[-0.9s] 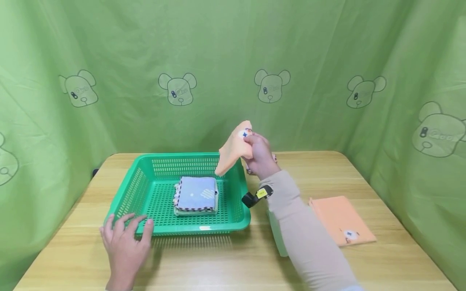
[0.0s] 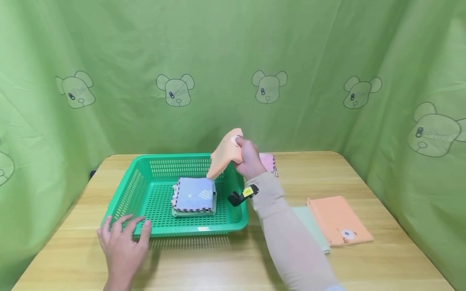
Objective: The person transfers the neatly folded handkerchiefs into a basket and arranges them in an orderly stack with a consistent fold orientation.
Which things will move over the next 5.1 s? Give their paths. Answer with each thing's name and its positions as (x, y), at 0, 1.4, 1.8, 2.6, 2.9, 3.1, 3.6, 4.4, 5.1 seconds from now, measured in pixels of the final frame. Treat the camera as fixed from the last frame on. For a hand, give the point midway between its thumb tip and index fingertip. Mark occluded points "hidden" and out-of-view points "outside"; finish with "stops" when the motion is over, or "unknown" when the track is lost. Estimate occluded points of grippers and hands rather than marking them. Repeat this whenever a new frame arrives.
folded orange handkerchief with bear patch: (225, 153) (202, 168) (199, 171) (187, 175) (191, 184) (191, 186) stops
right hand: (244, 137) (225, 155) (220, 156) (211, 160) (215, 174) (220, 177) (224, 176) (226, 174) (225, 171)

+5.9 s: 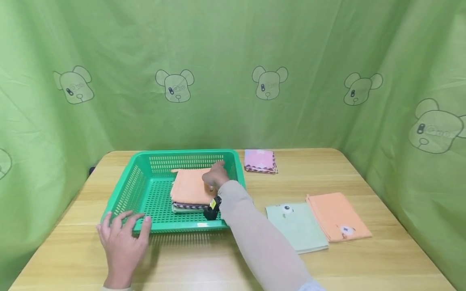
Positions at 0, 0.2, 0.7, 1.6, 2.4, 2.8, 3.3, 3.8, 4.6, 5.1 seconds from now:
right hand: (229, 168) (227, 170) (221, 178) (219, 169) (222, 160) (227, 153) (241, 145) (256, 143) (277, 148) (284, 155)

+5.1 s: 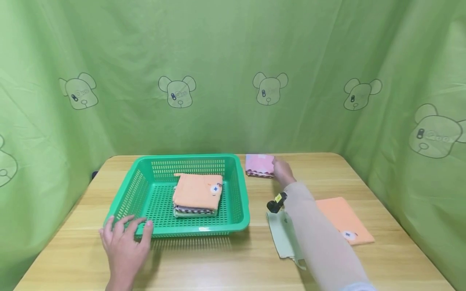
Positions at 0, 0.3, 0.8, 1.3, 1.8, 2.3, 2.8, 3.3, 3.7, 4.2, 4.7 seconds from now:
folded pink handkerchief with checkered trim: (260, 165) (260, 165) (260, 164) (262, 165) (271, 171) (270, 179) (273, 178) (274, 177) (271, 175) (270, 173) (269, 170)
right hand: (285, 159) (288, 163) (285, 168) (283, 172) (282, 181) (292, 185) (295, 186) (294, 181) (292, 175) (290, 169) (289, 166)

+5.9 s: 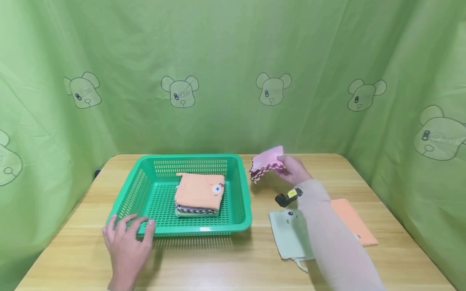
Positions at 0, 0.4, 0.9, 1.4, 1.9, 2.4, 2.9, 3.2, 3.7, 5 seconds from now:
folded pink handkerchief with checkered trim: (267, 162) (268, 159) (267, 156) (265, 154) (262, 152) (259, 151) (256, 151) (253, 152) (247, 151) (235, 155)
right hand: (286, 157) (287, 154) (286, 151) (285, 148) (282, 146) (280, 144) (276, 144) (274, 144) (268, 143) (255, 147)

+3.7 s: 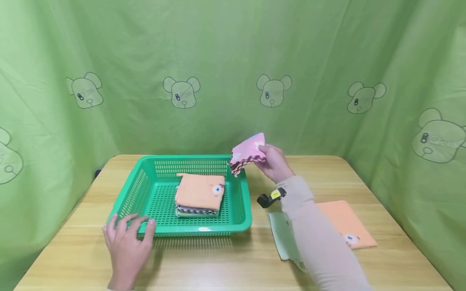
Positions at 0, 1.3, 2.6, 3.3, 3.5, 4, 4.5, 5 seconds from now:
folded pink handkerchief with checkered trim: (248, 152) (235, 156) (221, 159) (216, 158) (216, 163) (216, 166) (213, 169) (203, 170)
right hand: (268, 144) (255, 148) (241, 151) (237, 151) (237, 155) (234, 157) (230, 159) (221, 166)

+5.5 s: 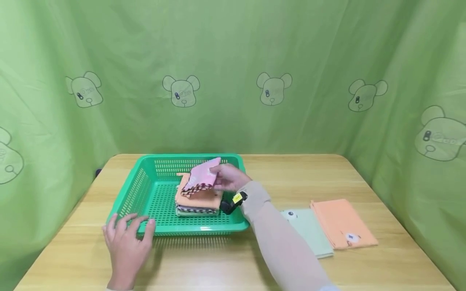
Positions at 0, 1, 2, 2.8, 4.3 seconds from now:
right hand: (219, 170) (221, 173) (222, 179) (220, 168) (233, 167)

